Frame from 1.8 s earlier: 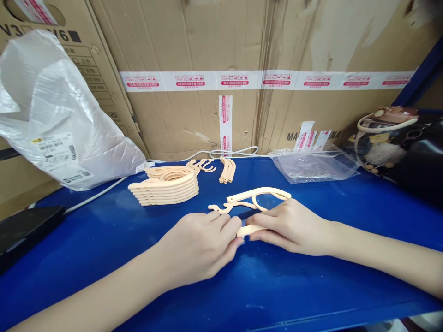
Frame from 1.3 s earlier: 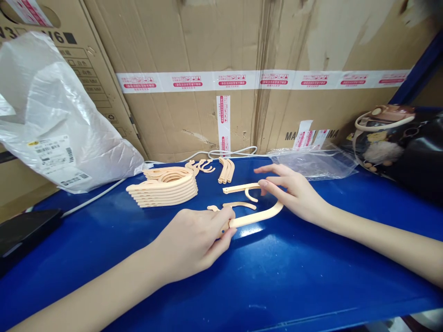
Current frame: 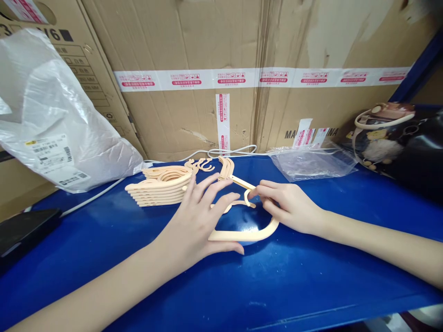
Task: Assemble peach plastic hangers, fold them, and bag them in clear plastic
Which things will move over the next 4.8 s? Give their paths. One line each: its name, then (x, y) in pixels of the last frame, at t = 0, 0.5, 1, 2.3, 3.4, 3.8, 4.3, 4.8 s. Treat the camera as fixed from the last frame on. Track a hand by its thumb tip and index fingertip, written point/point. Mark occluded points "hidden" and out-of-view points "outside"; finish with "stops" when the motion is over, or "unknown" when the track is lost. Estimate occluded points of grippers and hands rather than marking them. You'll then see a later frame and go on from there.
peach folding hanger: (249, 215) (250, 214) (245, 209) (258, 220) (259, 234) (260, 237) (254, 251) (234, 251)
peach hanger extension piece: (234, 203) (234, 203) (234, 203) (234, 203) (234, 203) (234, 203) (241, 196) (245, 199)
left hand: (243, 247)/(238, 198) (242, 235)/(239, 202) (233, 234)/(218, 215) (240, 250)/(230, 245) (230, 242)/(252, 242) (235, 248)/(257, 245) (230, 236)/(244, 250) (224, 229)/(232, 246)
right hand: (263, 199)/(249, 201) (264, 198)/(251, 199) (265, 205)/(255, 207) (262, 196)/(255, 199) (256, 217)/(246, 212) (250, 204)/(244, 196) (259, 191)/(259, 194) (251, 205)/(246, 200)

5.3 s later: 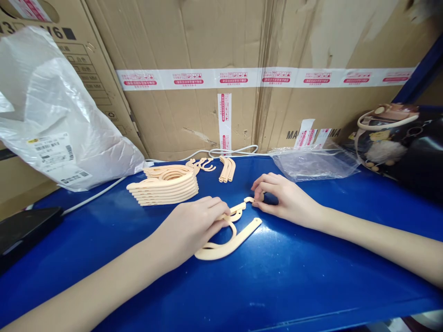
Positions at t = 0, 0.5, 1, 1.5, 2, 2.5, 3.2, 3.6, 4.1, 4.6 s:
peach folding hanger: (223, 235) (218, 222) (219, 219) (217, 218) (225, 224) (230, 214) (232, 212) (233, 214) (235, 215) (237, 223)
peach hanger extension piece: (251, 200) (254, 199) (258, 192) (255, 196) (253, 199) (251, 206) (257, 210) (256, 211) (255, 215) (262, 225)
left hand: (227, 220)/(228, 220) (214, 209)/(217, 212) (218, 206)/(216, 208) (216, 205)/(217, 205) (241, 237)/(236, 231) (237, 220)/(235, 222) (237, 221)/(238, 225) (236, 222)/(239, 225) (237, 225)/(241, 224) (239, 228)/(237, 234)
right hand: (254, 202)/(258, 201) (254, 202)/(255, 203) (257, 195)/(257, 199) (254, 200)/(256, 205) (255, 202)/(253, 207) (254, 208)/(253, 219) (250, 214)/(255, 220) (251, 216)/(259, 223) (253, 219)/(260, 221) (257, 230)/(263, 226)

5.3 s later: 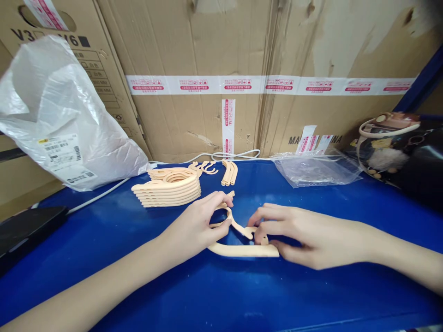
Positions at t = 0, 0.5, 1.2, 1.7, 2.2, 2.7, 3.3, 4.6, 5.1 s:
peach folding hanger: (237, 232) (240, 247) (243, 233) (245, 231) (249, 233) (244, 207) (243, 209) (169, 173) (170, 174)
left hand: (227, 219)/(234, 211) (234, 218)/(236, 207) (224, 218)/(242, 207) (219, 221)/(245, 208) (236, 247)/(247, 208) (233, 226)/(236, 200) (233, 229)/(243, 194) (168, 183)/(172, 162) (173, 180)/(176, 163)
right hand: (276, 246)/(265, 257) (274, 292)/(261, 267) (272, 215)/(259, 227) (264, 206)/(252, 204) (258, 223)/(247, 219) (260, 201)/(267, 211) (258, 208)/(264, 214) (258, 226)/(245, 203) (258, 226)/(245, 203)

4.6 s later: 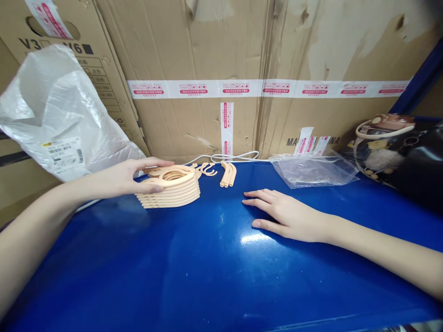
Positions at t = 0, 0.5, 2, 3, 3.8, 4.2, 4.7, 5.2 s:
pair of peach hanger arms: (232, 173) (232, 173) (232, 173) (232, 173) (231, 175) (235, 174) (236, 174) (262, 188)
left hand: (167, 185)/(172, 164) (172, 182)/(175, 166) (161, 172)/(158, 173) (231, 236)/(235, 212) unknown
right hand: (253, 226)/(242, 204) (253, 225)/(242, 204) (254, 226)/(242, 205) (248, 206)/(242, 198) (230, 167)/(236, 171) (231, 172)/(236, 172) (233, 170)/(238, 171) (256, 187)/(251, 178)

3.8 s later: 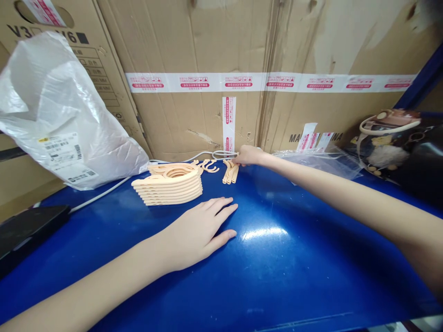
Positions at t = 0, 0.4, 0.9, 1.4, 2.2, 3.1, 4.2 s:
pair of peach hanger arms: (235, 172) (238, 171) (238, 171) (267, 184) (252, 241) stops
peach hanger hook: (212, 169) (212, 169) (212, 169) (212, 169) (212, 169) (211, 166) (219, 210)
right hand: (233, 163)/(240, 167) (234, 168)/(239, 169) (236, 166)/(241, 168) (261, 183)/(255, 175) (222, 170)/(221, 170) (211, 167)/(211, 167) (227, 224)/(229, 221)

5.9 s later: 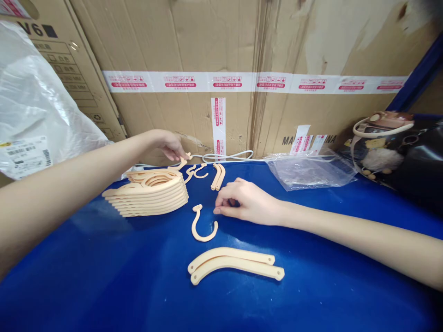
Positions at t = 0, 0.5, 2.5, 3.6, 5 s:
peach hanger hook: (203, 227) (203, 227) hidden (230, 231) (216, 204)
peach hanger extension piece: (180, 163) (223, 196) (233, 205) (223, 261) (220, 250)
left hand: (191, 159)/(187, 157) (245, 192)/(233, 188) unknown
right hand: (215, 212)/(220, 212) (240, 188)/(237, 184) (251, 198)/(253, 197) (206, 226)/(198, 231) (216, 214)/(224, 223)

